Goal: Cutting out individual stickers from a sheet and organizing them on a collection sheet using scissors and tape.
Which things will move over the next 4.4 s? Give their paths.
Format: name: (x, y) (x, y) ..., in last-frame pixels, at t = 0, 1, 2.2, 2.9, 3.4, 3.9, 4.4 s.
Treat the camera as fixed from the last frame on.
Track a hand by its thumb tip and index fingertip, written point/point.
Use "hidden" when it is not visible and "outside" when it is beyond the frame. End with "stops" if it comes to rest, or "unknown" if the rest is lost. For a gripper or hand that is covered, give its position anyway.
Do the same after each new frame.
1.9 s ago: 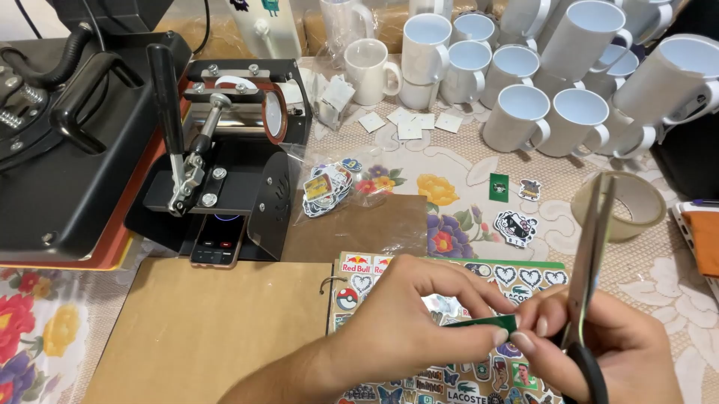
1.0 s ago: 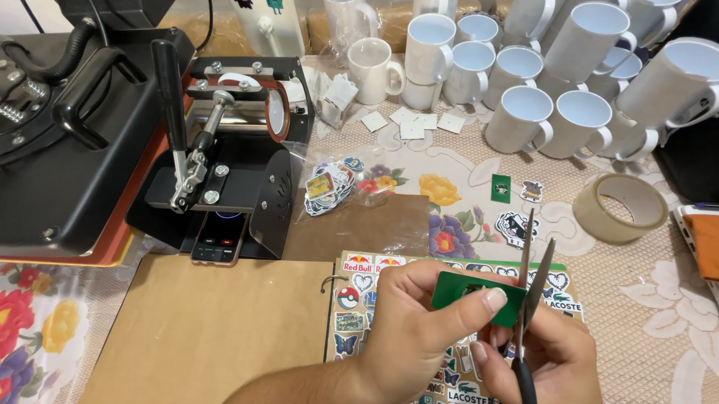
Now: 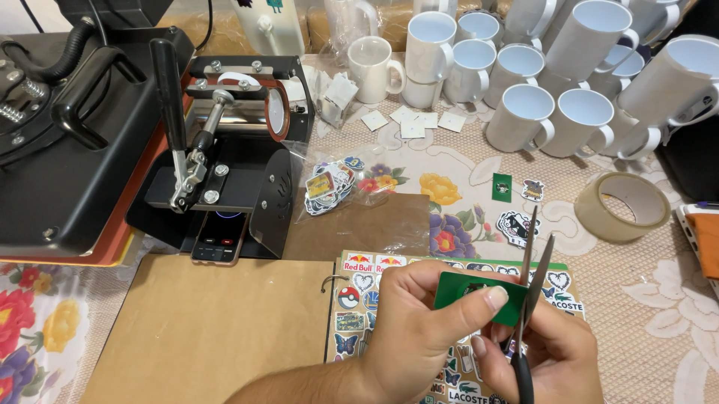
black-handled scissors: (522, 321) (522, 321) (520, 318) (510, 315) (510, 319) (600, 308) (615, 264)
green rectangular logo sticker: (481, 297) (474, 294) (466, 280) (463, 266) (462, 266) (468, 269) (528, 252)
left hand: (502, 294)/(501, 305) (496, 291)/(500, 290) (488, 286)/(488, 278) (485, 280)/(490, 266) (481, 279)/(484, 271) (491, 281)/(495, 263) (436, 221)/(456, 224)
right hand: (471, 337)/(492, 338) (475, 342)/(479, 294) (482, 349)/(506, 355) (485, 357)/(506, 365) (481, 358)/(502, 363) (519, 328)/(551, 334) (544, 282)/(579, 289)

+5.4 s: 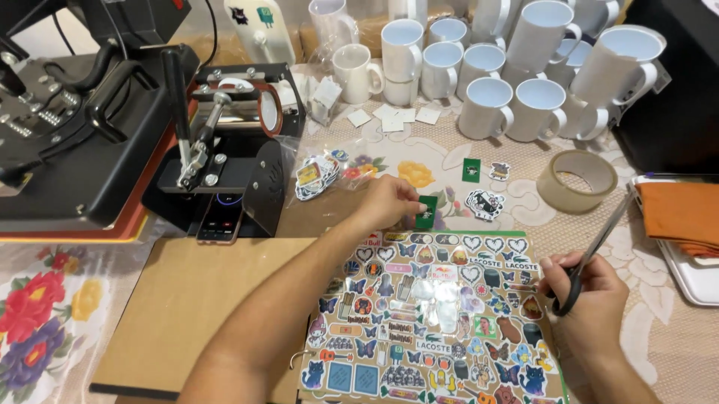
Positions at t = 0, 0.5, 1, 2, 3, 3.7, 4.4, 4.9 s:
black-handled scissors: (582, 264) (565, 266) (550, 275) (518, 316) (600, 269) (535, 280) (496, 290) (538, 264)
green rectangular logo sticker: (471, 169) (471, 169) (474, 167) hidden (404, 328) (419, 320) (436, 297) (489, 258)
left hand: (426, 207)/(418, 207) (467, 178)/(458, 162) (479, 181)/(475, 156) (477, 379)/(478, 306) (376, 252)/(431, 278) (414, 351)/(406, 304) (440, 304)/(439, 295) (470, 256)/(466, 253)
right hand: (544, 262)/(560, 266) (528, 271)/(542, 274) (542, 280)/(558, 262) (520, 316)/(509, 283) (553, 291)/(575, 249) (501, 296)/(510, 279) (471, 321)/(477, 302) (484, 276)/(510, 271)

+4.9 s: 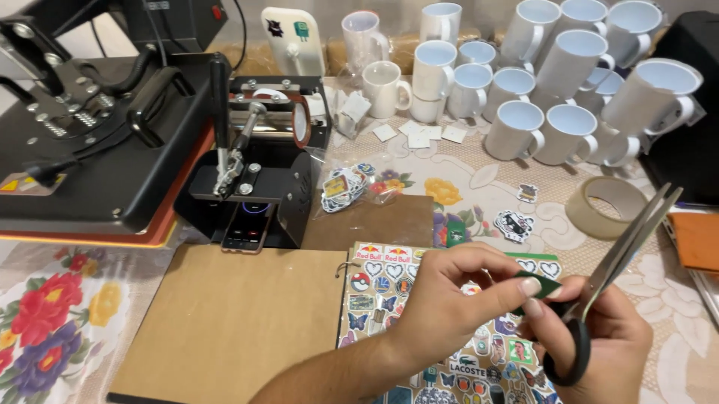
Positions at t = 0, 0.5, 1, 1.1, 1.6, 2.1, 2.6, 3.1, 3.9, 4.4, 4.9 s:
black-handled scissors: (589, 294) (529, 305) (534, 301) (536, 301) (535, 299) (540, 309) (537, 305) (536, 304) (547, 316) (563, 358) (606, 345)
green rectangular logo sticker: (539, 285) (510, 291) (514, 296) (515, 297) (513, 296) (507, 296) (511, 298) (510, 298) (507, 308) (508, 325) (510, 328)
left hand: (532, 285)/(525, 281) (512, 275)/(507, 279) (517, 279)/(511, 289) (517, 280)/(510, 289) (514, 279)/(506, 286) (515, 280)/(507, 285) (517, 279)/(516, 285) (519, 279)/(515, 285) (519, 293)/(499, 296) (525, 318)/(517, 316) (527, 320)/(510, 326)
right hand: (531, 303)/(558, 299) (480, 324)/(494, 277) (497, 324)/(497, 288) (496, 322)/(500, 282) (497, 324)/(501, 299) (496, 330)/(506, 283) (499, 327)/(498, 280) (499, 325)/(497, 277) (525, 353)/(538, 355) (546, 401)/(566, 393) (563, 387)/(589, 380)

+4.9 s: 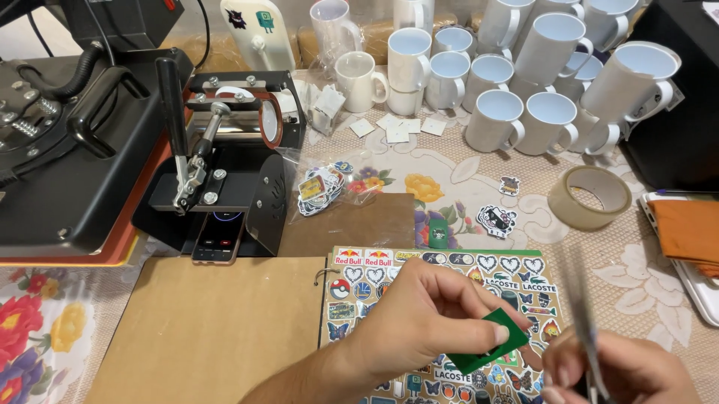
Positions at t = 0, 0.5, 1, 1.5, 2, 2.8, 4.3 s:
black-handled scissors: (588, 348) (616, 301) (538, 335) (535, 330) (532, 331) (533, 342) (528, 339)
green rectangular logo sticker: (488, 341) (502, 302) (491, 309) (489, 307) (489, 308) (485, 302) (476, 289)
left hand: (504, 334)/(487, 343) (509, 311)/(509, 295) (496, 307)/(478, 313) (496, 306)/(474, 314) (496, 305)/(476, 313) (495, 301)/(472, 309) (490, 294)/(484, 290)
right hand: (545, 394)/(571, 386) (541, 318)/(580, 327) (485, 352)/(492, 331) (483, 343)/(500, 301) (480, 339)/(485, 311) (491, 351)/(504, 358) (491, 379)/(523, 383)

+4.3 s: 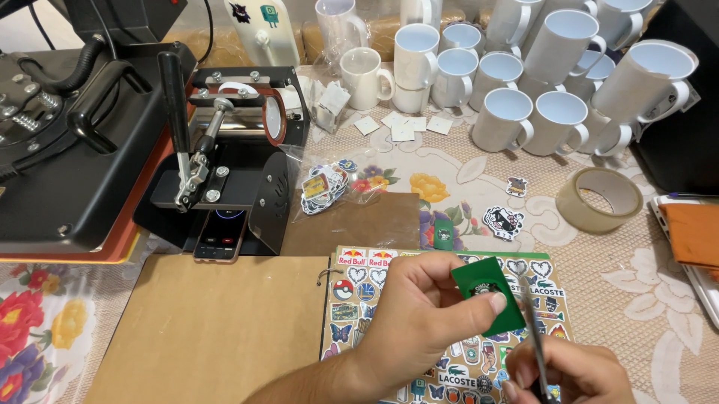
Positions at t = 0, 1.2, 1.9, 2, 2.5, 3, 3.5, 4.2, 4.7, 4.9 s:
black-handled scissors: (537, 346) (543, 334) (544, 340) (542, 339) (541, 334) (540, 332) (540, 336) (562, 372) (568, 380) (610, 338)
green rectangular logo sticker: (488, 295) (510, 330) (497, 324) (503, 330) (510, 328) (512, 328) (507, 332) (499, 355) (502, 359) (508, 365)
left hand: (501, 301)/(496, 297) (508, 313)/(490, 312) (497, 305)/(480, 312) (503, 313)/(484, 318) (508, 313)/(492, 311) (508, 313)/(495, 311) (506, 317)/(489, 312) (511, 344)/(497, 333) (513, 349)/(497, 340) (516, 357)/(501, 355)
right hand: (498, 386)/(531, 391) (498, 355)/(497, 304) (489, 365)/(501, 318) (492, 369)/(502, 303) (499, 348)/(490, 305) (504, 349)/(492, 303) (506, 359)/(493, 316) (550, 402)/outside outside (557, 383)/(578, 377)

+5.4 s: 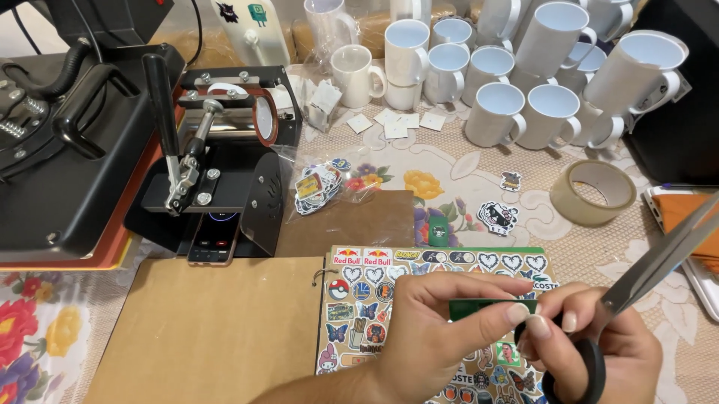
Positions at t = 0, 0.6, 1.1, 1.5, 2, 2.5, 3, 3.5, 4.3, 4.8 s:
black-handled scissors: (612, 303) (601, 312) (540, 337) (528, 328) (522, 325) (523, 328) (538, 339) (545, 352) (599, 310) (527, 336)
green rectangular logo sticker: (492, 310) (493, 308) (471, 298) (480, 307) (477, 306) (478, 304) (475, 307) (481, 315) (485, 310) (480, 313)
left hand: (518, 312)/(515, 304) (517, 306)/(526, 294) (494, 294)/(505, 276) (503, 301)/(512, 294) (499, 300)/(506, 292) (499, 299)/(508, 293) (505, 314)/(504, 308) (511, 327)/(516, 317) (511, 310)/(513, 304) (503, 311)/(515, 305)
right hand: (535, 321)/(571, 333) (532, 322)/(568, 337) (486, 374)/(506, 351) (478, 343)/(486, 342) (474, 341)/(483, 338) (475, 342)/(490, 346) (513, 376)/(527, 370) (541, 394)/(558, 401) (526, 336)/(558, 338) (479, 351)/(490, 347)

